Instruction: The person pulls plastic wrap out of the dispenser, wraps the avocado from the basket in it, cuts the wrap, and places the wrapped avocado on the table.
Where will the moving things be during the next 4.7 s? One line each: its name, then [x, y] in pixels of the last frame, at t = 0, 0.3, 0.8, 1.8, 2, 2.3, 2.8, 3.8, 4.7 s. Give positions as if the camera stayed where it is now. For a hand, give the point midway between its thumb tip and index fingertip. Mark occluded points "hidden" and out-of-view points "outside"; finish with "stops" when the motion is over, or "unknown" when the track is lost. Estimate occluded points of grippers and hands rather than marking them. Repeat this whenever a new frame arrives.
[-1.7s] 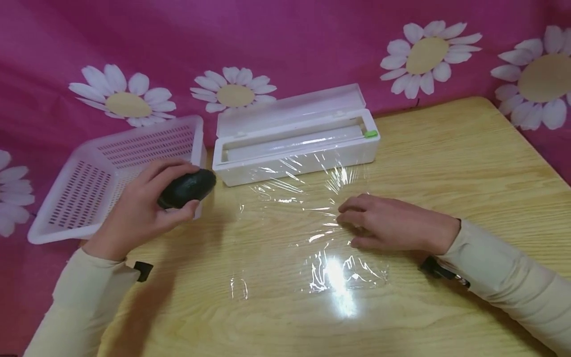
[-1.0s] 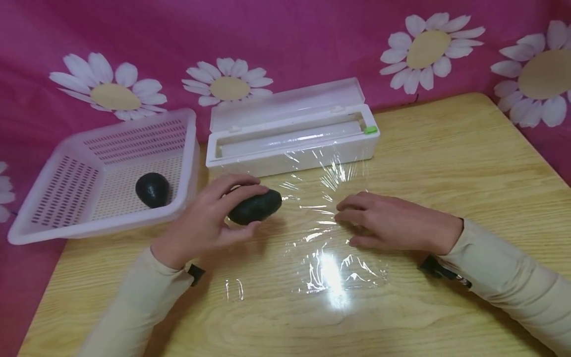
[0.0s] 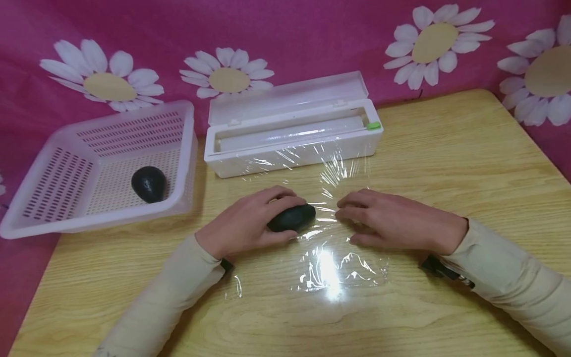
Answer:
clear plastic wrap sheet: [305, 225] [305, 225] [305, 225] [305, 225] [305, 225] [305, 225] [303, 223] [299, 206] [299, 193]
left hand: [304, 217] [304, 218] [303, 218] [281, 218] [271, 222] [261, 258] [236, 289] [231, 254] [260, 197]
right hand: [345, 226] [344, 226] [344, 226] [338, 228] [338, 239] [344, 262] [370, 270] [366, 237] [332, 185]

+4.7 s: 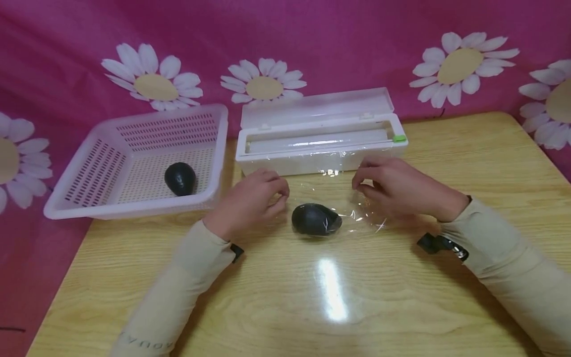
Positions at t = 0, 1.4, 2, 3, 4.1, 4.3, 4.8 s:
dark green avocado: [315, 219] [318, 219] [320, 214] [319, 208] stops
left hand: [288, 198] [315, 195] [315, 200] [312, 190] [282, 215] [284, 207] [300, 194]
right hand: [357, 191] [316, 204] [321, 197] [324, 211] [327, 205] stops

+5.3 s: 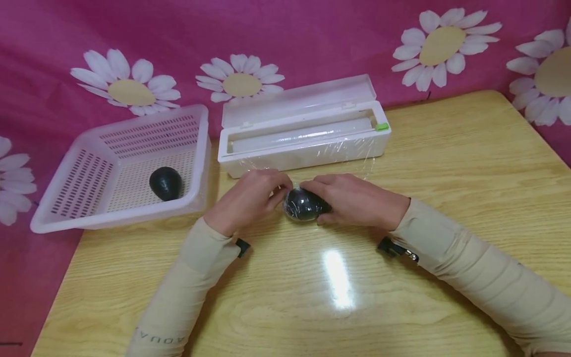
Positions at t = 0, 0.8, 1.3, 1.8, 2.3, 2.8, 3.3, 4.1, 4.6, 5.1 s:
left hand: [294, 189] [299, 186] [305, 198] [304, 202] [302, 201] stops
right hand: [312, 204] [312, 204] [312, 205] [315, 198] [346, 197] [323, 190] [314, 192] [320, 195] [323, 193] [331, 180]

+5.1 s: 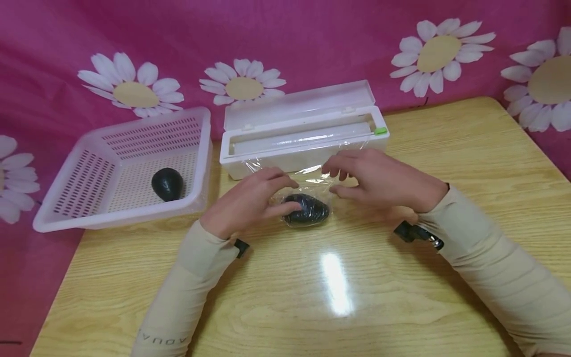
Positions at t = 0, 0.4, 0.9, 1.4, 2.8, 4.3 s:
left hand: [302, 198] [301, 198] [296, 176] [304, 166] [355, 140] [372, 137]
right hand: [331, 182] [353, 147] [364, 133] [370, 135] [375, 141] [375, 142]

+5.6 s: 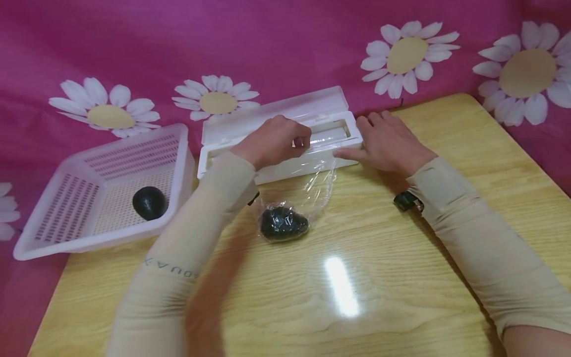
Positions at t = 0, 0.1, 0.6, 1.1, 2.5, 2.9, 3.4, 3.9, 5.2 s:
green slide cutter of the wrap dispenser: [299, 143] [292, 144] [271, 148] [247, 154] [211, 163] hidden hidden hidden [200, 170]
left hand: [305, 151] [300, 153] [280, 157] [256, 161] [214, 166] [215, 166] [216, 168] [215, 163] [242, 224]
right hand: [349, 143] [349, 143] [348, 141] [348, 141] [348, 140] [347, 141] [347, 140] [348, 140] [359, 159]

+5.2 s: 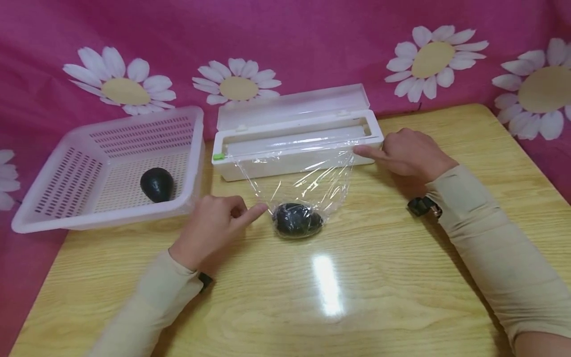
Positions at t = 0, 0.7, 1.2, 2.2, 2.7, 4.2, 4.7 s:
left hand: [259, 215] [279, 222] [277, 217] [279, 217] [282, 218] [291, 212] [300, 201]
right hand: [377, 159] [362, 163] [352, 194] [337, 210] [324, 214] [322, 211] [314, 207]

